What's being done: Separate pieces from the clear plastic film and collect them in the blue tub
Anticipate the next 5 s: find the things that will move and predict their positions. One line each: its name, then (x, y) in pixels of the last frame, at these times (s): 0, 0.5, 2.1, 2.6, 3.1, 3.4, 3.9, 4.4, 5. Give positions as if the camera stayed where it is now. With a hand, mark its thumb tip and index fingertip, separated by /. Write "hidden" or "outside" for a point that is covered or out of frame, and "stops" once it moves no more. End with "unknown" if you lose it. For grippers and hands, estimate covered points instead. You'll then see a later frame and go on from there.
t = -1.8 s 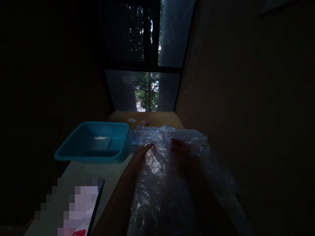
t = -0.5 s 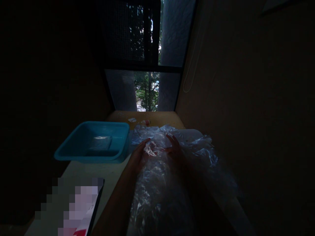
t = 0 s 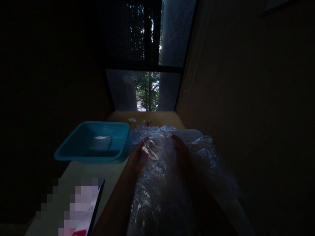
left hand: (146, 142)/(149, 137) (139, 141)/(142, 134) (151, 144)/(153, 141) (150, 144)/(150, 141) (148, 144)/(149, 146) (152, 145)/(152, 141) (150, 143)/(151, 145) (153, 146)/(154, 147) (151, 144)/(153, 144)
right hand: (172, 147)/(170, 140) (176, 142)/(172, 137) (169, 148)/(167, 151) (169, 150)/(166, 149) (169, 152)/(166, 148) (170, 148)/(166, 146) (171, 147)/(168, 146) (169, 148)/(168, 148) (167, 151)/(167, 150)

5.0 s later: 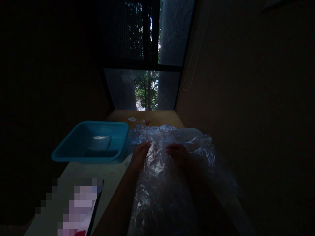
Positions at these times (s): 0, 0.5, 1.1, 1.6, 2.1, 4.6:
left hand: (151, 144)/(152, 144) (152, 145)/(154, 145) (146, 142)/(150, 143) (144, 140)/(148, 144) (151, 146)/(151, 145) (153, 147)/(153, 150)

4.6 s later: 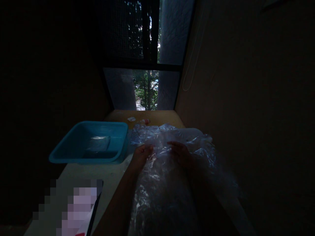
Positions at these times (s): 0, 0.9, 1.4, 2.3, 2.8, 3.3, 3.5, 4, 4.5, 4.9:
left hand: (153, 147)/(153, 151) (153, 147)/(151, 153) (151, 147)/(153, 143) (150, 148)/(151, 145) (149, 149)/(153, 143) (154, 147)/(154, 145) (153, 148)/(153, 147) (150, 150)/(149, 151) (150, 147)/(151, 144) (148, 143)/(149, 143)

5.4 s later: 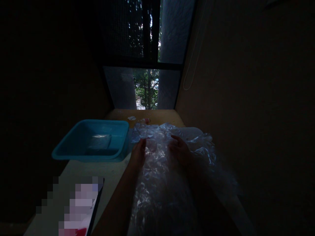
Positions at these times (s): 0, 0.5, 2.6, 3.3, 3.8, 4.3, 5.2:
left hand: (145, 138)/(150, 140) (152, 146)/(152, 139) (159, 151)/(157, 156) (159, 151)/(158, 155) (158, 148)/(159, 152) (155, 145)/(156, 150) unknown
right hand: (171, 146)/(172, 136) (181, 138)/(174, 139) (169, 146)/(166, 149) (167, 147)/(167, 153) (166, 147)/(167, 151) (165, 147)/(168, 154) (166, 150)/(169, 155)

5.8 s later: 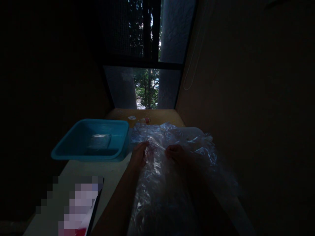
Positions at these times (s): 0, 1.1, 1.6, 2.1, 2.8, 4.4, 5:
left hand: (149, 142)/(149, 145) (149, 149)/(147, 144) (151, 142)/(152, 144) (154, 146)/(155, 148) (156, 147)/(158, 148) (155, 147)/(156, 141) (154, 151)/(155, 139)

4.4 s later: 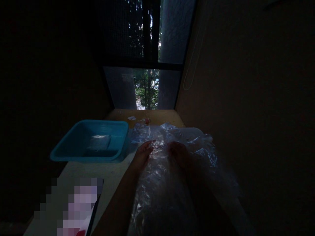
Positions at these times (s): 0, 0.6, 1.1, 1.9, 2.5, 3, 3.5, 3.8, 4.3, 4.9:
left hand: (155, 148)/(155, 141) (154, 152)/(155, 140) (155, 154)/(156, 141) (156, 148)/(159, 148) (157, 147)/(159, 148) (156, 147)/(158, 145) (155, 149)/(156, 149) (154, 151)/(155, 150) (152, 145)/(154, 143) (158, 149)/(159, 146)
right hand: (171, 145)/(170, 151) (170, 145)/(167, 144) (164, 148)/(166, 141) (165, 149)/(168, 154) (165, 150)/(165, 152) (166, 149)/(166, 152) (168, 149)/(167, 150) (170, 150)/(167, 148) unknown

